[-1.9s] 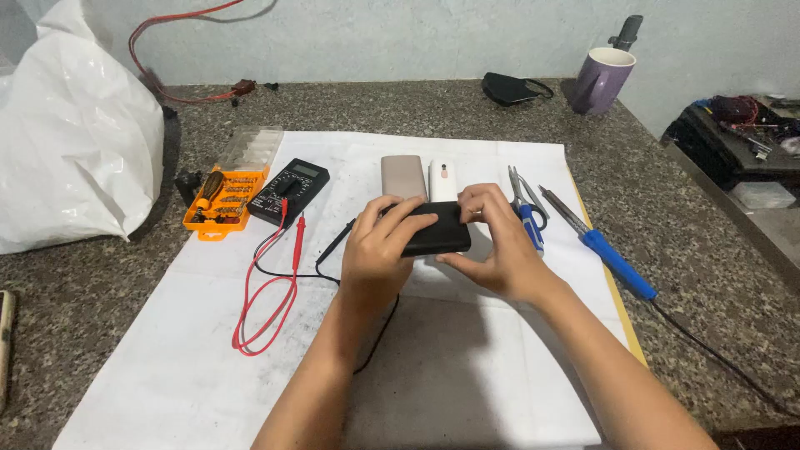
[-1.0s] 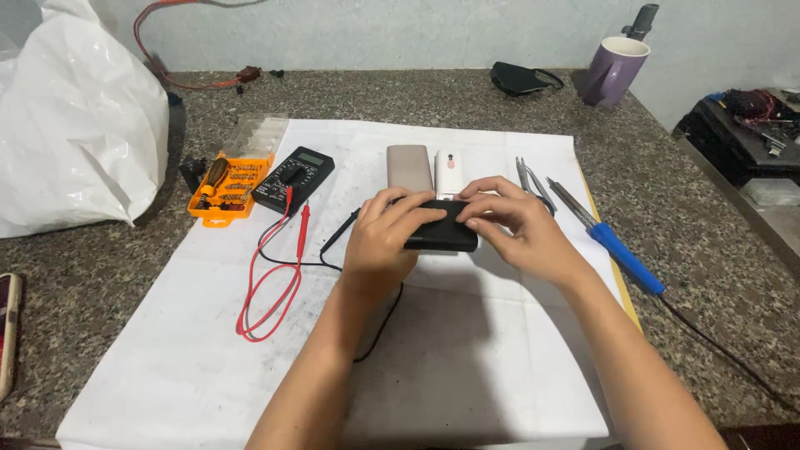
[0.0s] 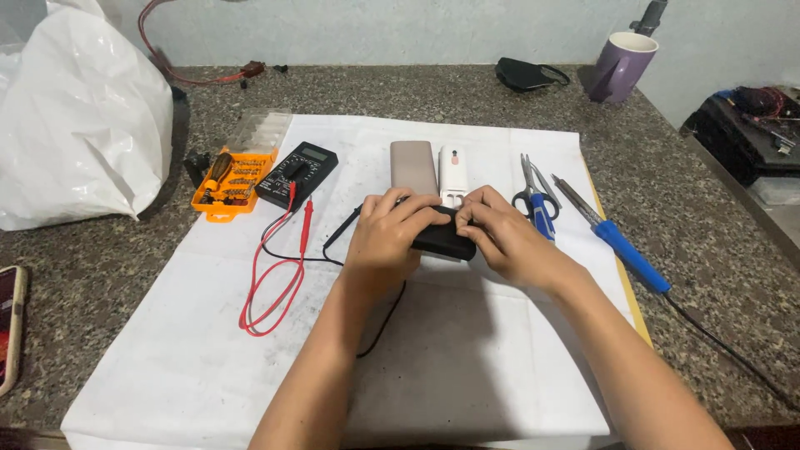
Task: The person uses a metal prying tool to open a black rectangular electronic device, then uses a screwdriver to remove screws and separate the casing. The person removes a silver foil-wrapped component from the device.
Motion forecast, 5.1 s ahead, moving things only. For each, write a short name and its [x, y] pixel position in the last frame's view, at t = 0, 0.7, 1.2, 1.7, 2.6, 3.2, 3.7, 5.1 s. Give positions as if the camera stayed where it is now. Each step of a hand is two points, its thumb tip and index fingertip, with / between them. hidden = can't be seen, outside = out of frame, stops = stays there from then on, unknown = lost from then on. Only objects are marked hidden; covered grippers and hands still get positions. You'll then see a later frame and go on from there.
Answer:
black rectangular power bank: [438, 233] [437, 229] [433, 204] [422, 202] [414, 192] [371, 176] [390, 184] [397, 185]
longer strip of black tape: hidden hidden hidden hidden [438, 193] [537, 232] [579, 293] [566, 257]
left hand: [418, 225]/[441, 226] [412, 225]/[440, 222] [413, 204]/[439, 198] [393, 210]/[423, 191] [419, 207]/[405, 192] [386, 190]/[373, 195] [403, 200]/[391, 203] [408, 203]/[391, 198]
right hand: [462, 229]/[466, 233] [463, 230]/[458, 224] [478, 208]/[476, 207] [459, 219]/[457, 186] [461, 205]/[469, 212] [543, 206]/[548, 209] [572, 274]/[585, 280] [568, 202]/[565, 190]

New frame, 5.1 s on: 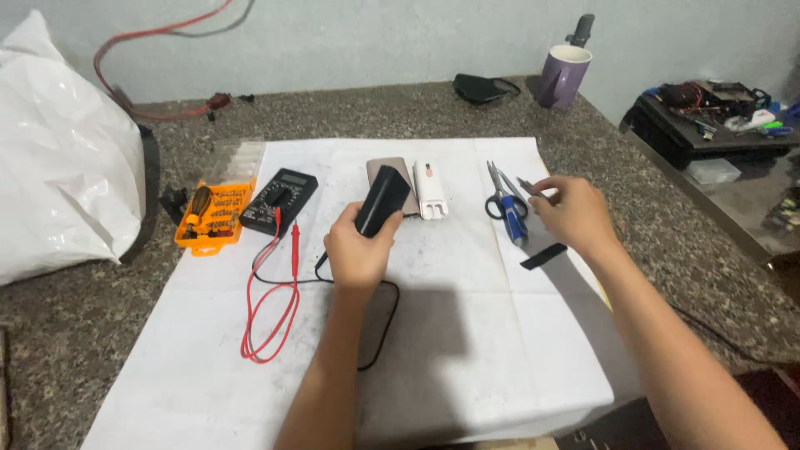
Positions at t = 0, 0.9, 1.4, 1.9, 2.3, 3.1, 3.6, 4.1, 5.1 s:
black rectangular power bank: [381, 201] [369, 201] [368, 200] [365, 205] [387, 218] [397, 220] stops
thin metal prying tool: [512, 189] [429, 177] [385, 251] [413, 203] [471, 197] [434, 198] stops
left hand: [393, 216]/[377, 213] [382, 186]/[375, 204] [389, 192]/[377, 196] [384, 184]/[374, 191] [404, 207]/[388, 196] [419, 208]/[399, 190] [412, 205]/[401, 197] [420, 204]/[403, 191] [415, 210]/[403, 203]
right hand: [534, 201]/[530, 190] [458, 168]/[456, 165] [398, 263]/[389, 253] [428, 214]/[426, 203] [487, 179]/[506, 169] [431, 209]/[424, 205] [430, 211]/[419, 202] [436, 212]/[418, 199] [423, 211]/[414, 199]

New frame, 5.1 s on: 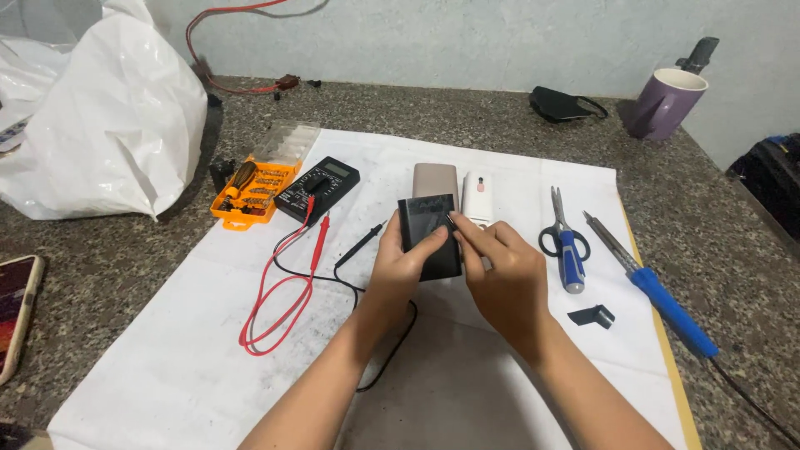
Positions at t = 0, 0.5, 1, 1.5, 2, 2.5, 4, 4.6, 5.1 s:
thin metal prying tool: [455, 224] [460, 226] [460, 228] [460, 232] [474, 229] [465, 230] [464, 230] [483, 222] [470, 232]
right hand: [460, 231]/[451, 216] [469, 231]/[460, 220] [471, 233]/[456, 217] [471, 234]/[460, 222] [484, 221]/[474, 214] [471, 232]/[465, 225] [473, 232]/[462, 229] [486, 229]/[480, 215] [468, 234]/[464, 226]

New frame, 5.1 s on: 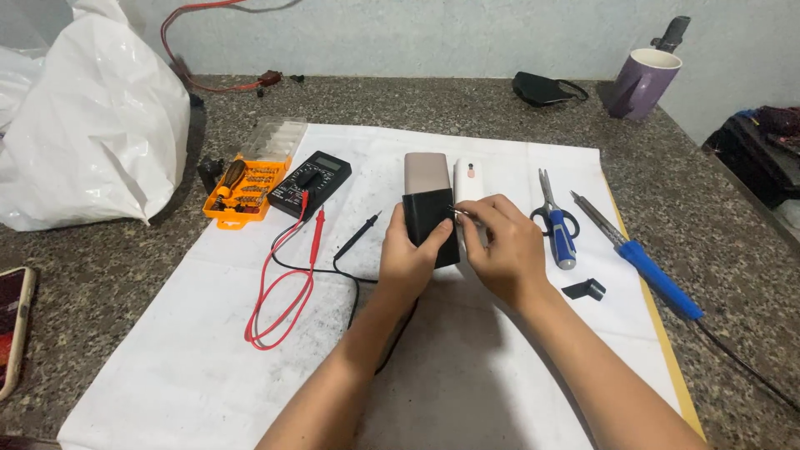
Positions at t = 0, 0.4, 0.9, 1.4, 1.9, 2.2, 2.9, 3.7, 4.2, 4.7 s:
thin metal prying tool: [465, 214] [464, 212] [483, 206] [472, 207] [470, 211] [468, 215] [481, 214] [474, 210] [486, 214] [489, 218]
left hand: [453, 218]/[432, 214] [452, 219]/[432, 218] [448, 209]/[434, 205] [450, 212]/[437, 205] [456, 214]/[439, 211] [457, 220]/[436, 214] [463, 218]/[452, 205] [449, 213]/[436, 213] [457, 218]/[444, 214] [466, 222]/[451, 210]
right hand: [464, 216]/[459, 209] [467, 212]/[458, 209] [493, 202]/[487, 191] [467, 209]/[460, 197] [465, 209]/[460, 202] [470, 212]/[463, 213] [476, 210]/[471, 208] [469, 214]/[468, 205] [470, 217]/[468, 206] [473, 223]/[472, 211]

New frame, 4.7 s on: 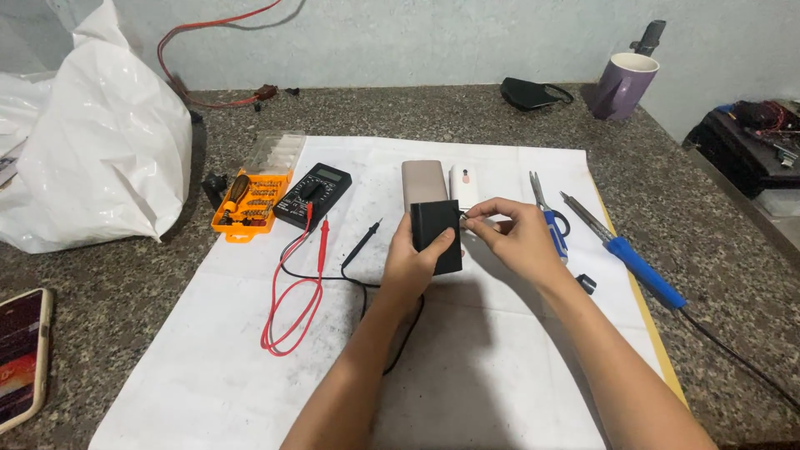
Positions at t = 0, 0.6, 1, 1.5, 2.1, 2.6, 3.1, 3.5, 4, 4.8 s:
black rectangular power bank: [436, 236] [439, 237] [444, 234] [449, 230] [424, 242] [399, 219] [409, 222] stops
shorter strip of black tape: [461, 214] [464, 216] [471, 208] [475, 200] [474, 209] [545, 235] [606, 305] [600, 313] [591, 314] [591, 314]
thin metal prying tool: [485, 222] [485, 224] [493, 222] [489, 234] [492, 251] [528, 279] [567, 310] [600, 336] [612, 314] [498, 227]
left hand: [465, 228]/[450, 217] [465, 231]/[443, 222] [468, 225]/[452, 223] [459, 221]/[455, 213] [414, 236]/[439, 226] [387, 216]/[413, 212] [403, 219]/[415, 204] [410, 220]/[418, 204] [410, 216]/[417, 205] [412, 203]/[416, 208]
right hand: [470, 228]/[469, 217] [471, 222]/[467, 215] [474, 213]/[472, 210] [479, 207]/[481, 202] [476, 212]/[476, 210] [558, 240]/[549, 249] [617, 311]/[608, 313] [607, 356]/[589, 329] [604, 325]/[587, 289] [507, 232]/[501, 221]

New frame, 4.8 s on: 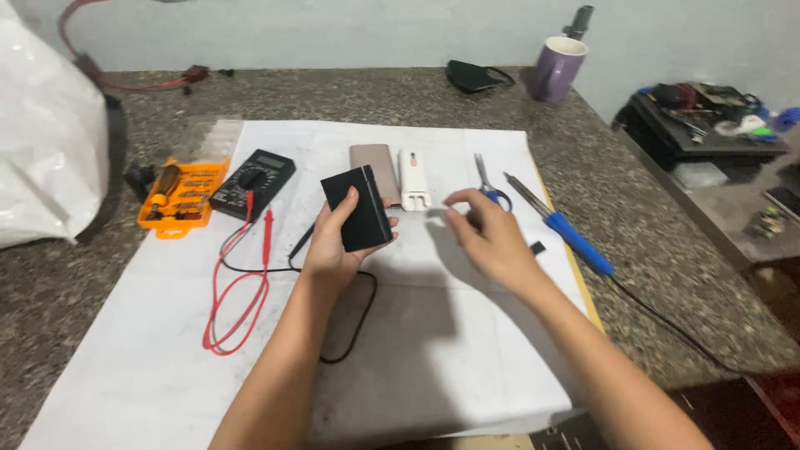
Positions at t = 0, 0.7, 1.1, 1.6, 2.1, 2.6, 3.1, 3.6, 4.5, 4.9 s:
black rectangular power bank: [358, 209] [340, 193] [346, 194] [349, 199] [337, 200] [348, 201] stops
thin metal prying tool: [442, 209] [388, 219] [392, 219] [383, 228] [389, 222] [397, 222] [402, 221] stops
left hand: [356, 187]/[361, 193] [315, 176]/[323, 172] [317, 183]/[322, 159] [341, 184]/[327, 161] [345, 175]/[335, 184] [364, 182]/[345, 182] [362, 181]/[335, 182] [362, 182]/[341, 183] [360, 185]/[336, 181] [356, 185]/[334, 185]
right hand: [451, 213]/[445, 202] [390, 217]/[380, 208] [393, 226]/[384, 213] [379, 230]/[377, 225] [391, 225]/[385, 212] [395, 225]/[390, 214] [400, 221]/[391, 215] [395, 223]/[388, 212] [400, 221]/[394, 203] [400, 222]/[395, 202]

